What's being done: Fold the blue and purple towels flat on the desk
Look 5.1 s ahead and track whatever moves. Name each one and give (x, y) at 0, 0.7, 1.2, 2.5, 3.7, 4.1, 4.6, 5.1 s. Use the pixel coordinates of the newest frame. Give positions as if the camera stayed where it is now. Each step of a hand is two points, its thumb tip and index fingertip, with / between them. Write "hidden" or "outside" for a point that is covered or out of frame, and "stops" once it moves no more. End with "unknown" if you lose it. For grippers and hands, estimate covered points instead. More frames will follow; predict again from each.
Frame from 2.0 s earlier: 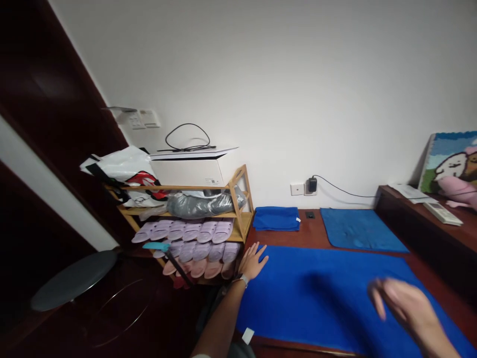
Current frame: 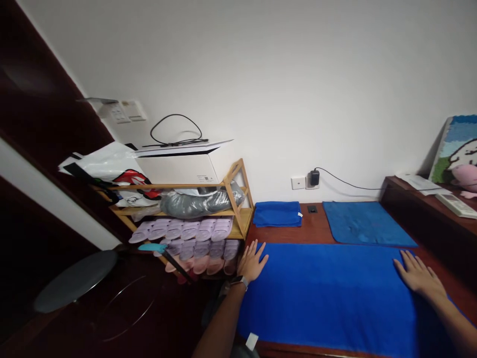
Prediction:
left hand: (266, 255)/(265, 242) (266, 256)/(265, 243) (266, 256)/(265, 242) (266, 255)/(265, 242) (281, 298)/(282, 277) (280, 312)/(283, 288) (279, 304)/(281, 281) (270, 257)/(269, 244)
right hand: (397, 260)/(403, 251) (316, 261)/(316, 247) (402, 261)/(407, 252) (372, 262)/(373, 252) unknown

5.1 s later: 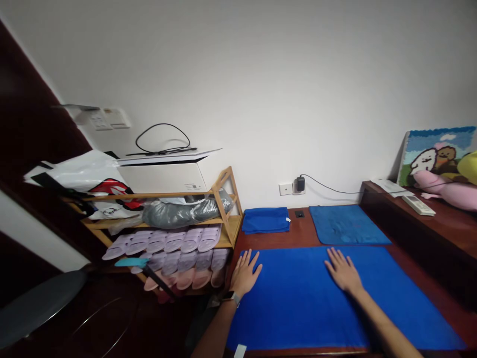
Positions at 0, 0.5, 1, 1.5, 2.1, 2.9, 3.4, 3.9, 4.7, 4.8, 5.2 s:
royal blue towel with white tag: (324, 291) (324, 291) hidden hidden (325, 305) (304, 304) (299, 305) (279, 304) (280, 297) (279, 298) (279, 301)
left hand: (259, 264)/(258, 251) (260, 264)/(259, 251) (260, 265)/(259, 251) (260, 266)/(263, 253) (410, 319)/(396, 301) (362, 307)/(351, 290) unknown
right hand: (327, 263)/(329, 250) (376, 258)/(381, 250) unknown

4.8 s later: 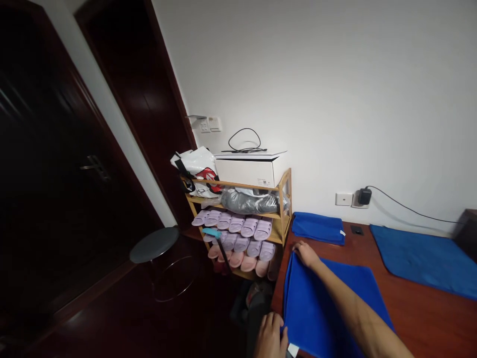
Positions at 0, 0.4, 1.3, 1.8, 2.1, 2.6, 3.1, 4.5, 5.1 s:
royal blue towel with white tag: (334, 306) (362, 333) hidden hidden (415, 339) (370, 313) (377, 326) (376, 316) (376, 316)
left hand: (280, 327)/(284, 329) (282, 310)/(288, 312) (322, 256)/(308, 252) (329, 261)/(320, 256) (321, 228)/(318, 228) (335, 291)/(334, 275) (340, 309)/(336, 293) (389, 292)/(385, 279) (320, 263)/(314, 251)
right hand: (295, 249)/(291, 251) (330, 239)/(323, 237) outside outside (400, 239)/(396, 236) (366, 314)/(371, 296) (387, 302)/(389, 286) (385, 289)/(387, 275) (383, 285)/(387, 273)

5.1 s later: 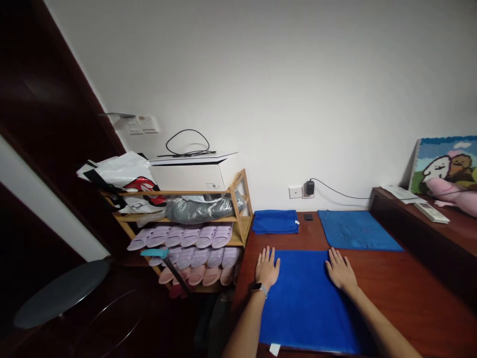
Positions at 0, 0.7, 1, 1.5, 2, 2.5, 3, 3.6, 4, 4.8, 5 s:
left hand: (278, 259)/(273, 248) (308, 259)/(306, 245) (305, 265)/(297, 252) (274, 267)/(268, 254) (338, 281)/(330, 266) (280, 271)/(273, 258) (330, 290)/(325, 272) (274, 301)/(268, 280) (273, 301)/(267, 280) (282, 308)/(276, 284) (279, 312)/(273, 287)
right hand: (327, 262)/(330, 251) (327, 259)/(329, 248) (328, 259)/(330, 249) (332, 272)/(333, 259) (334, 278)/(333, 263) (329, 269)/(330, 257) (335, 289)/(335, 273) (338, 298)/(338, 280) (339, 308)/(338, 288) stops

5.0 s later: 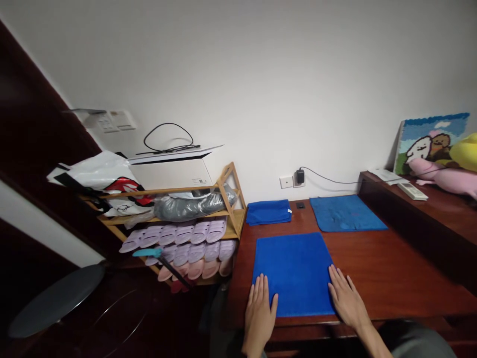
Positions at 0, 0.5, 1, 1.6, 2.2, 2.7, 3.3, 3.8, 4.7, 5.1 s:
left hand: (273, 296)/(266, 274) (297, 283)/(292, 262) (279, 274)/(273, 260) (271, 274)/(266, 259) (282, 258)/(278, 247) (270, 260)/(265, 249) (308, 247)/(305, 236) (268, 247)/(265, 237) (267, 252)/(263, 242) (262, 253)/(259, 243)
right hand: (329, 284)/(329, 268) (325, 275)/(325, 261) (325, 276)/(325, 262) (319, 260)/(321, 248) (320, 260)/(321, 248) (313, 244)/(315, 235) (314, 245)/(314, 235) (313, 244)/(315, 234) (314, 244)/(316, 234) (319, 256)/(320, 244)

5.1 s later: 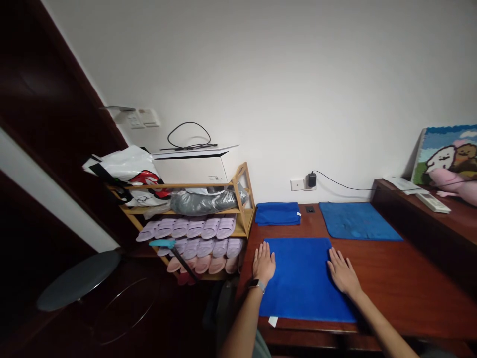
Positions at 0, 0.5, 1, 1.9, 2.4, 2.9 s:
left hand: (271, 252)/(268, 242) (323, 274)/(318, 258) (270, 277)/(266, 261) (288, 285)/(284, 267) (271, 288)/(269, 269) (327, 287)/(322, 268)
right hand: (328, 260)/(330, 248) (330, 266)/(331, 253) (332, 268)/(333, 255) (334, 284)/(334, 269) (334, 296)/(334, 278) (336, 295)/(335, 279)

